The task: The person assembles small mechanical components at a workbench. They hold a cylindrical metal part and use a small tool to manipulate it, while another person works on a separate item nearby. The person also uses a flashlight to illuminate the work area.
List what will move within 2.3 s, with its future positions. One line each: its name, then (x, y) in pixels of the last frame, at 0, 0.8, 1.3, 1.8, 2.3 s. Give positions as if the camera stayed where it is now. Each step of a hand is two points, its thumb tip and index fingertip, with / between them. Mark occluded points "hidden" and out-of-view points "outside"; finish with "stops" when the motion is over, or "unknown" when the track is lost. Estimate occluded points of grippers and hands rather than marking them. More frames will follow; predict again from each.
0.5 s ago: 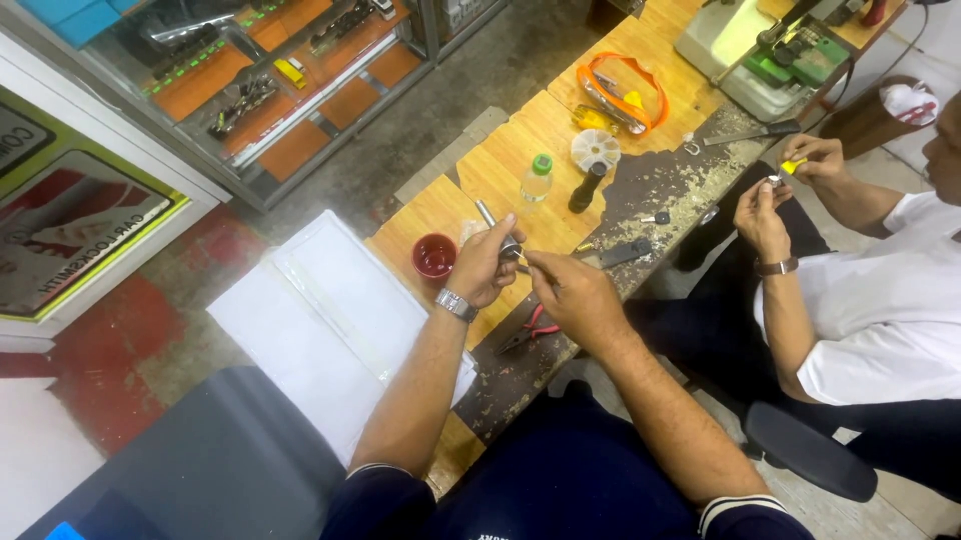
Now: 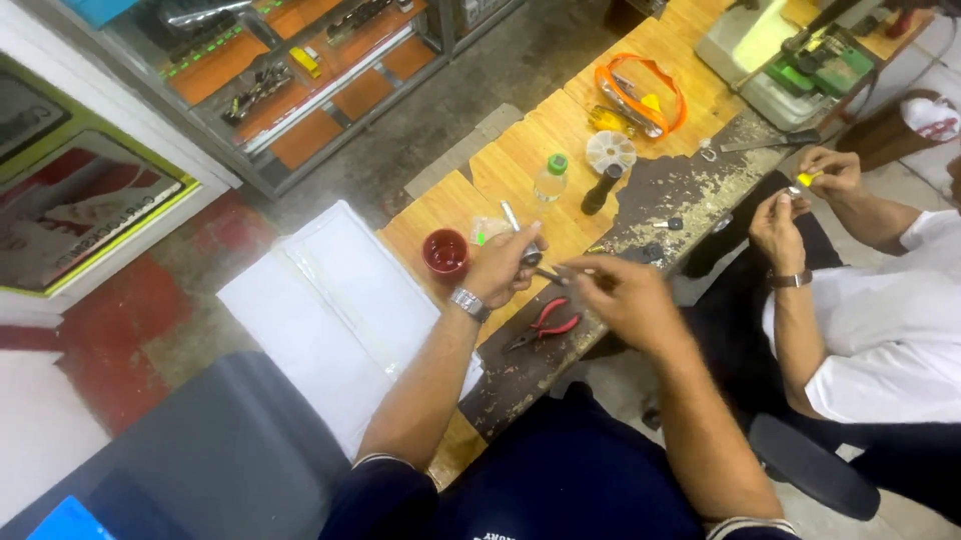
cylindrical metal lock part: (521, 235) (564, 262) (542, 244) (569, 248) (581, 261)
thin metal pick tool: (551, 276) (645, 305) (643, 314) (659, 301) (668, 314)
left hand: (536, 224)/(541, 248) (589, 267)/(588, 294) (559, 240)/(565, 267) (574, 214)/(586, 241) (584, 224)/(595, 249)
right hand: (575, 284)/(563, 268) (654, 313)/(651, 302) (646, 313)/(642, 301) (669, 309)/(663, 298) (680, 325)/(673, 312)

